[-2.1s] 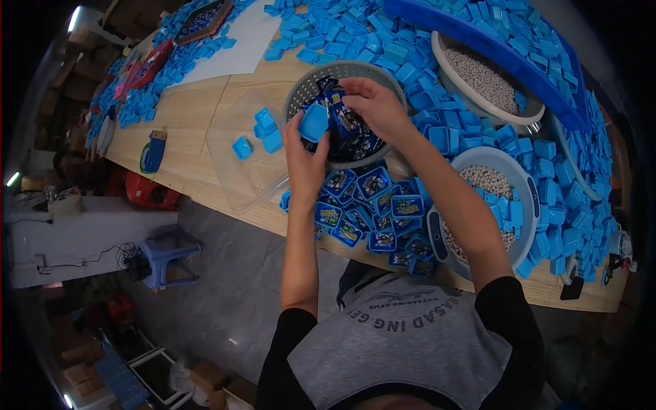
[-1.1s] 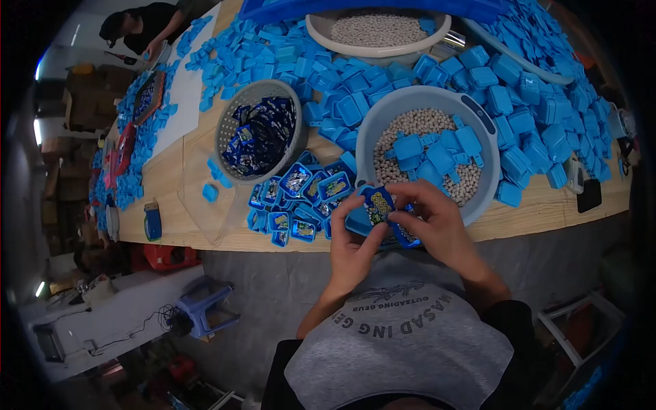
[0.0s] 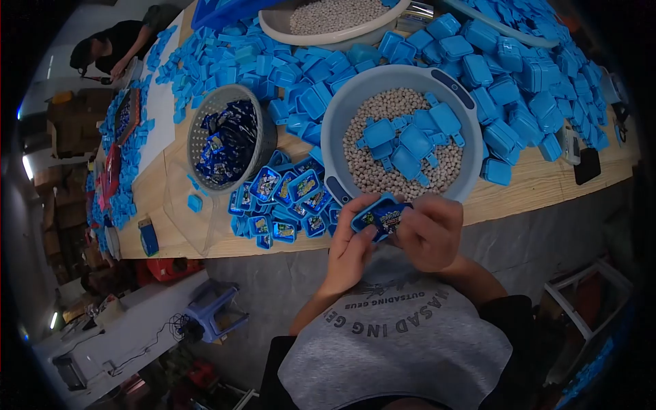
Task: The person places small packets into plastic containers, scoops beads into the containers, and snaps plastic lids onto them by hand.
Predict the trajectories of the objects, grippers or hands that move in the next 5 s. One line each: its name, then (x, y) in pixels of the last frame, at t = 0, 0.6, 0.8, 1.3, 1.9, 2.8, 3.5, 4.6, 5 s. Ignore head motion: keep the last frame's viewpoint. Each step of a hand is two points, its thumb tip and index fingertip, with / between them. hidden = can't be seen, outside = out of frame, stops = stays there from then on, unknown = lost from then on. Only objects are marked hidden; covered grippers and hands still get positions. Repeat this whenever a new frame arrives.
shallow blue plastic tray: (373, 217) (356, 225) (359, 222) (358, 222) (351, 217) (338, 203) hidden (335, 210) (330, 211)
small dark blue printed packet: (384, 217) (363, 223) (365, 219) (360, 221) (351, 216) (339, 202) hidden (336, 210) (331, 211)
blue plastic container: hidden hidden hidden hidden (367, 139) (378, 136) (379, 173) (402, 162) (388, 183)
left hand: (373, 226)/(370, 192) (363, 230)/(353, 203) (370, 231)/(362, 202) (356, 222)/(356, 196) (358, 218)/(351, 196) (338, 201)/(334, 181) unknown
right hand: (398, 222)/(396, 212) (384, 245)/(383, 226) (388, 241)/(389, 220) (392, 241)/(390, 217) (356, 177)/(346, 163) (391, 135)/(387, 128) (394, 190)/(396, 177) (414, 182)/(404, 158) (402, 200)/(392, 175)

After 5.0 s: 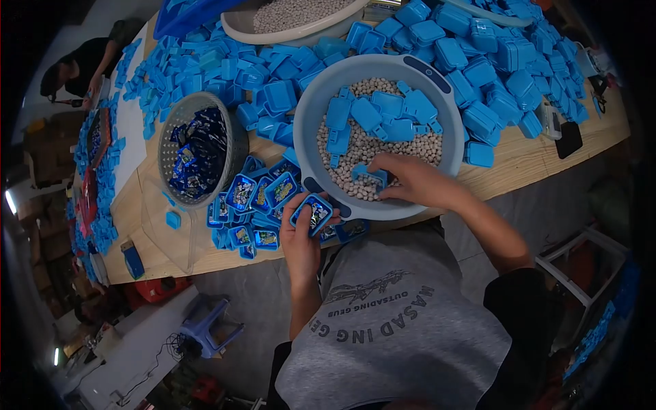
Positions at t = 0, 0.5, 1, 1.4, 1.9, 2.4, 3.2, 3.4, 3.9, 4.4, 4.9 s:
shallow blue plastic tray: (312, 214) (324, 225) (316, 240) (343, 244) (352, 239) (388, 200) (393, 225) hidden hidden hidden hidden
small dark blue printed packet: (313, 213) (325, 224) (315, 241) (345, 244) (354, 239) (388, 201) hidden hidden hidden hidden hidden
blue plastic container: (369, 177) (373, 182) (366, 212) (361, 232) (365, 235) (390, 207) (391, 228) (388, 234) (384, 231) (370, 226) (367, 246)
blue plastic lid with tab: (338, 113) (338, 113) (338, 113) (338, 113) (338, 113) (343, 107) (373, 215) (378, 224) (379, 221) (371, 238) (366, 233)
left hand: (305, 207)/(306, 191) (316, 217)/(321, 200) (310, 231)/(312, 216) (340, 233)/(333, 227) (350, 227)/(343, 221) (351, 123)/(339, 116) (381, 247)/(366, 192) (385, 259)/(367, 202) (380, 245)/(371, 203) (366, 256)/(345, 201) (378, 273)/(357, 210)
right hand: (386, 193)/(372, 169) (394, 195)/(375, 162) (383, 233)/(367, 187) (373, 253)/(351, 212) (372, 257)/(358, 210) (397, 222)/(400, 176) (394, 242)/(395, 188) (394, 246)/(395, 194) (393, 246)/(389, 194) (391, 269)/(381, 220) (386, 272)/(373, 236)

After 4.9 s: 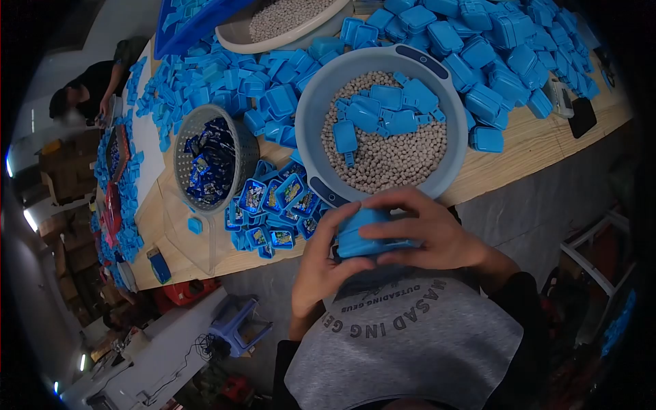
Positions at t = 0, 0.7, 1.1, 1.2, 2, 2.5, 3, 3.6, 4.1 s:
blue plastic container: (361, 242) (374, 279) (377, 279) (376, 277) (368, 241) (337, 229) (358, 245) (380, 288) (499, 175)
blue plastic lid with tab: (363, 230) (375, 258) (379, 256) (378, 254) (366, 225) (336, 204) (348, 230) (383, 270) (500, 166)
left hand: (379, 269)/(354, 207) (392, 286)/(374, 232) (393, 291)/(375, 235) (395, 285)/(374, 233) (381, 245)/(359, 203) (348, 240)/(316, 191) (377, 257)/(337, 213) (394, 296)/(387, 248) (435, 227)/(432, 186)
right hand: (384, 268)/(364, 232) (403, 271)/(409, 256) (406, 263)/(406, 255) (403, 262)/(404, 253) (386, 229)/(378, 210) (376, 246)/(372, 206) (390, 245)/(391, 229) (403, 279)/(372, 247) (515, 186)/(520, 154)

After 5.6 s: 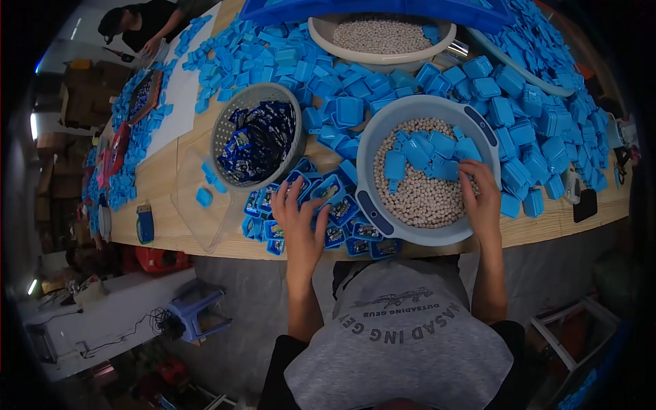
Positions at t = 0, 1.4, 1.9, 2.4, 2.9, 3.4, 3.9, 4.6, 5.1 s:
blue plastic container: (350, 111) (351, 111) (401, 140) (427, 171) (440, 172) (438, 185) (238, 185) (233, 219) (233, 219)
blue plastic container: hidden hidden hidden hidden hidden hidden hidden (324, 80) (425, 183)
left hand: (325, 207)/(321, 202) (346, 215)/(338, 204) (364, 219)/(364, 204) (370, 142)/(351, 116) (433, 218)/(429, 197) (453, 213)/(441, 167) (243, 194)/(208, 191) (323, 92)/(321, 86) (413, 171)/(411, 162)
right hand: (464, 175)/(463, 168) (366, 109)/(357, 101) (427, 136)/(430, 129) (464, 180)/(470, 179) (463, 194)/(470, 172) (453, 204)/(461, 186) (422, 210)/(422, 193) (435, 202)/(436, 192) (441, 198)/(436, 168)

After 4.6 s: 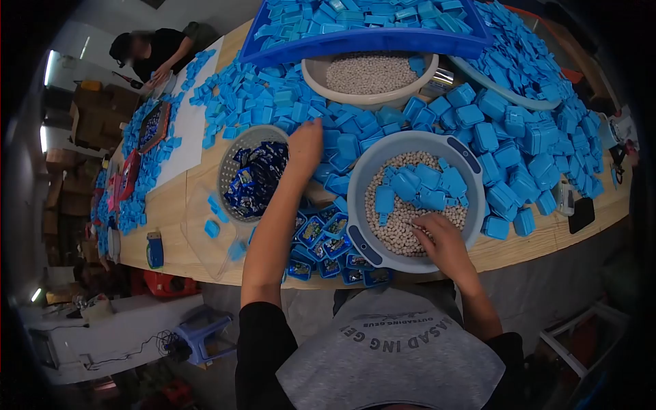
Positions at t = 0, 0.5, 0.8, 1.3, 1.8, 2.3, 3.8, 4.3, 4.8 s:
blue plastic container: (317, 122) (402, 218) (419, 218) (410, 225) (408, 235) (414, 232) (416, 215) (423, 210) (419, 216)
blue plastic container: hidden (352, 157) (346, 155) (332, 175) (203, 206) (224, 236) stops
left hand: (316, 134)/(315, 127) (392, 207)/(391, 199) (347, 163)/(333, 146) (312, 178)/(343, 151) (219, 208)/(194, 203) (372, 219)/(374, 202) (397, 212)/(403, 197) (412, 237)/(413, 228) (407, 214)/(416, 195)
right hand: (418, 233)/(418, 224) (417, 231)/(412, 203) (429, 237)/(421, 221) (414, 240)/(411, 224) (417, 241)/(412, 224) (424, 247)/(420, 229) (428, 236)/(424, 203) (431, 231)/(432, 198) (431, 233)/(428, 199)

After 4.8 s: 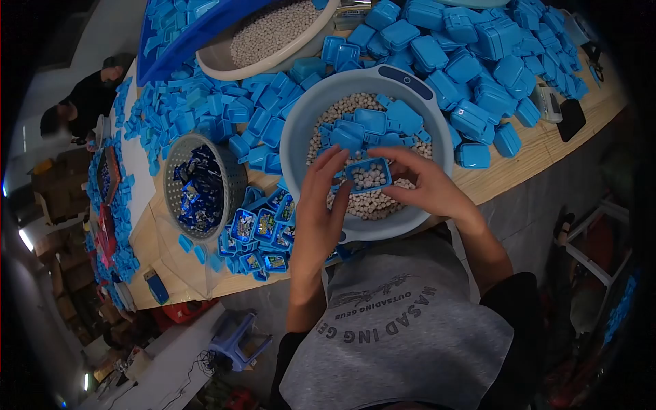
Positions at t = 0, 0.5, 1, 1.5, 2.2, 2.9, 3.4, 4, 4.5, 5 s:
blue plastic container: (368, 175) (369, 176) (352, 189) (361, 180) (370, 163) (345, 212) (341, 194) (343, 195) (347, 204) (358, 210)
blue tray with printed packet: (244, 225) (244, 225) (244, 225) (244, 225) (244, 225) (244, 225) (242, 223) (256, 235) (304, 223) (347, 211)
left hand: (346, 182)/(347, 158) (241, 233)/(236, 224) (296, 229)/(284, 217) (308, 223)/(300, 212) (353, 190)/(353, 185) (293, 240)/(266, 220) (248, 242)/(235, 236) (268, 254)/(246, 232) (308, 248)/(303, 240) (344, 240)/(340, 227)
right hand: (387, 194)/(369, 154) (385, 194)/(370, 151) (389, 176)/(375, 160) (376, 175)/(376, 167) (384, 154)/(385, 153) (368, 223)/(348, 184) (363, 209)/(348, 170) (365, 210)/(348, 170) (367, 218)/(346, 173) (369, 228)/(347, 184)

